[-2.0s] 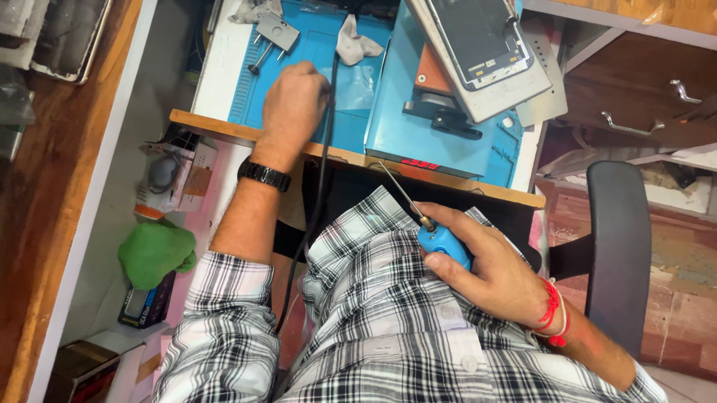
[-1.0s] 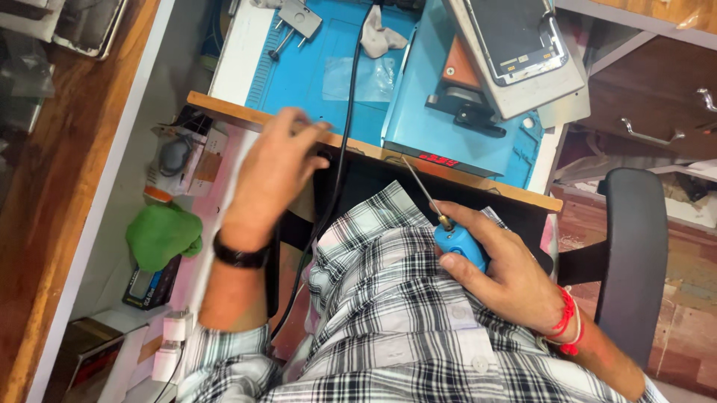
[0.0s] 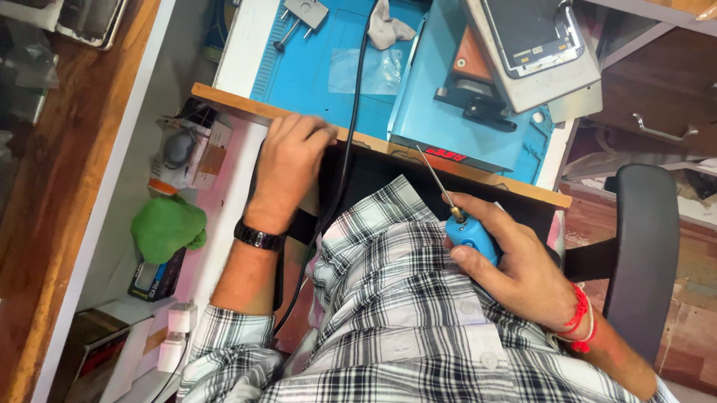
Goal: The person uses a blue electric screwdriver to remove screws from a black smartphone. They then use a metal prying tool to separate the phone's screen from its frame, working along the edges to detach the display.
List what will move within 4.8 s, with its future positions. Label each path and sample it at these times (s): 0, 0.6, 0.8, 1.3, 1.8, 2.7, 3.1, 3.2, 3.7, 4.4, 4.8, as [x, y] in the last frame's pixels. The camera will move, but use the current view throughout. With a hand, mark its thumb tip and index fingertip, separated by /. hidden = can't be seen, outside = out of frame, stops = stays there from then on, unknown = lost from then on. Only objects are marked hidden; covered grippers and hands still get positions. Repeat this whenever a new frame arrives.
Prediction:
left hand: [328, 141]/[332, 126] [114, 123]/[119, 122] [157, 138]/[165, 135] [228, 209]/[218, 177] [310, 209]/[310, 196] [264, 201]/[247, 177] [325, 181]/[320, 175] [342, 185]/[333, 180] [302, 118]/[303, 105] [309, 113]/[308, 108] [389, 208]/[390, 202]

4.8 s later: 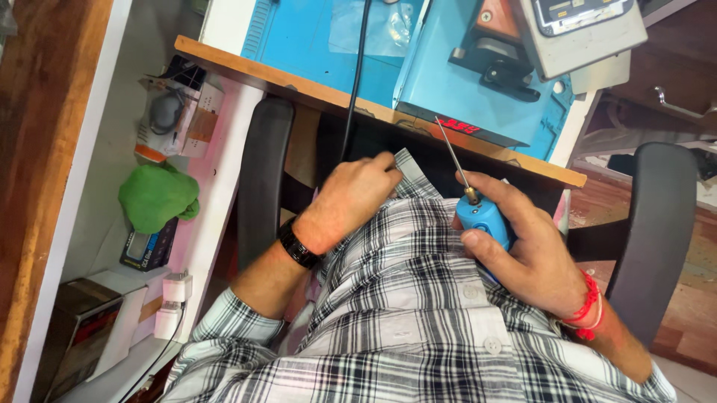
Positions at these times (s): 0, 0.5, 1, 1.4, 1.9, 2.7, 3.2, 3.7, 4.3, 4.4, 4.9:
blue electric rotary tool with metal rod: [482, 222] [485, 223] [484, 225] [484, 222] [487, 224] [486, 224] [491, 229] [495, 226] stops
left hand: [393, 186]/[395, 180] [300, 27]/[293, 10] [336, 71]/[315, 57] [325, 43]/[321, 39] [338, 63]/[331, 64] outside outside outside [550, 18]/outside [546, 30]/outside [522, 54]/outside

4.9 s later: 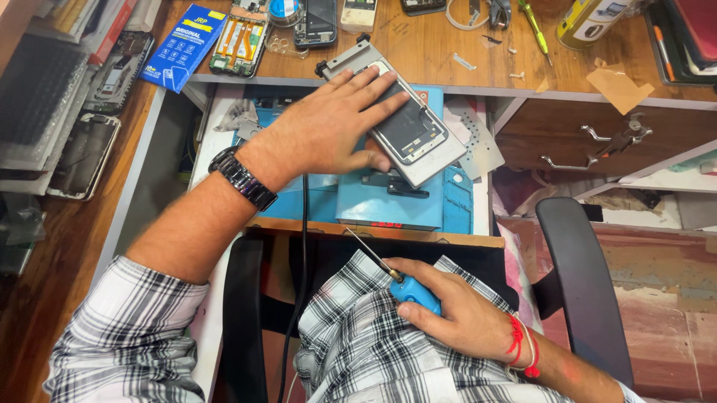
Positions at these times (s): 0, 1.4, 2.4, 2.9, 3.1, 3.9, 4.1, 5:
blue electric rotary tool with metal rod: [413, 294] [431, 276] [427, 273] [437, 255] [433, 275] [439, 268] [442, 265] [449, 259]
black smartphone display panel: [403, 119] [310, 215] [339, 252] [343, 259] [339, 256] [342, 259] [341, 262] [347, 257]
left hand: [387, 167]/[404, 92] [276, 209]/[329, 167] [311, 213]/[368, 229] [318, 224]/[371, 241] [313, 223]/[367, 229] [315, 230]/[367, 231] [315, 231]/[366, 233] [316, 232]/[377, 234]
right hand: [400, 308]/[389, 261] [437, 306]/[406, 255] [439, 302]/[387, 277] [444, 291]/[394, 259] [444, 306]/[390, 277] [447, 295]/[397, 268] [449, 294]/[401, 265] [452, 286]/[412, 247]

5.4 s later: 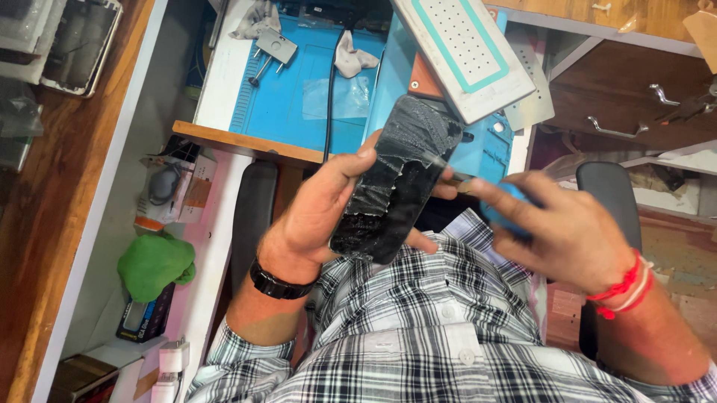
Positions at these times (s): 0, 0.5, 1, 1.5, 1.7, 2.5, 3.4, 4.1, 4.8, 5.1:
blue electric rotary tool with metal rod: [504, 204] [467, 233] [470, 228] [474, 225] [472, 222] [454, 210] [446, 202] [451, 199] [470, 227] [465, 229]
black smartphone display panel: [397, 179] [387, 194] [393, 193] [398, 189] [396, 178] [383, 160] [381, 163] [381, 164] [339, 159] [370, 168]
left hand: [365, 146]/[422, 137] [370, 130]/[422, 103] [383, 124]/[447, 142] [385, 122]/[439, 109] [382, 113]/[439, 98] [368, 99]/[421, 88] [368, 100]/[425, 105] [369, 102]/[428, 115] [270, 112]/[380, 99] [307, 130]/[416, 130]
right hand: [495, 232]/[476, 182] [473, 260]/[425, 232] [472, 256]/[425, 226] [472, 255]/[430, 221] [473, 253]/[431, 212] [456, 237]/[412, 196] [447, 232]/[405, 192] [452, 229]/[408, 188] [456, 230]/[452, 158] [453, 231]/[443, 163]

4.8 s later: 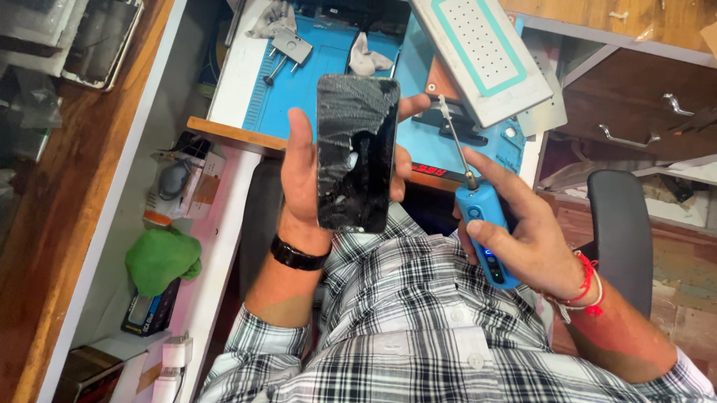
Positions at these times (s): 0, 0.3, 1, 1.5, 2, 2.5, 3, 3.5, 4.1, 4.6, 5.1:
blue electric rotary tool with metal rod: [484, 224] [479, 226] [492, 254] [500, 260] [508, 270] [512, 272] [519, 274] [485, 270] [513, 291] [526, 295] [525, 296]
black smartphone display panel: [356, 153] [387, 162] [385, 158] [390, 158] [392, 157] [396, 157] [402, 155] [420, 200] [473, 245] [487, 252] [485, 252]
left hand: [290, 106]/[398, 95] [327, 123]/[433, 126] [303, 134]/[439, 126] [307, 144]/[439, 120] [302, 150]/[433, 97] [305, 152]/[451, 126] [311, 152]/[461, 133] [353, 193]/[487, 170] [427, 224]/[506, 248] [446, 234]/[501, 283] [448, 224]/[537, 238]
right hand: [470, 226]/[466, 155] [467, 227]/[458, 160] [509, 242]/[452, 181] [518, 247]/[456, 182] [533, 249]/[457, 191] [538, 253]/[461, 195] [546, 253]/[472, 196] [512, 242]/[460, 199] [539, 173]/[523, 179] [566, 150]/[550, 161] [669, 82]/[643, 101]

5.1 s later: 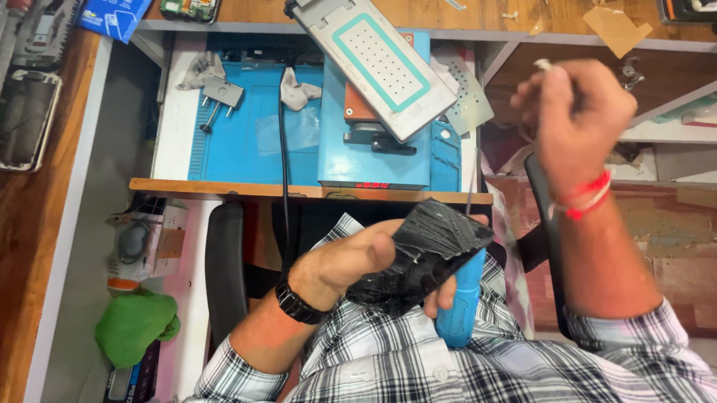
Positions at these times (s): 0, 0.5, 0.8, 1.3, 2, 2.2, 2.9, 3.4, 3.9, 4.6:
blue electric rotary tool with metal rod: [462, 291] [459, 278] [454, 267] [468, 240] [426, 241] [427, 241] [437, 236] [438, 232] stops
black smartphone display panel: [420, 256] [402, 249] [399, 235] [348, 201] [360, 208] [366, 211] [371, 207] stops
left hand: [372, 240]/[470, 230] [350, 219]/[457, 223] [348, 182]/[446, 218] [298, 150]/[366, 124] [333, 154]/[382, 130] [340, 157]/[387, 127] [345, 159]/[392, 130] [346, 158]/[395, 131] stops
right hand: [554, 65]/[539, 85] [608, 58]/[606, 47] [470, 235]/[450, 188] [480, 244]/[456, 187] [430, 270]/[386, 240] [430, 270]/[385, 239] [434, 265]/[394, 228] [437, 261]/[401, 221] [438, 256]/[407, 212] [439, 254]/[410, 206]

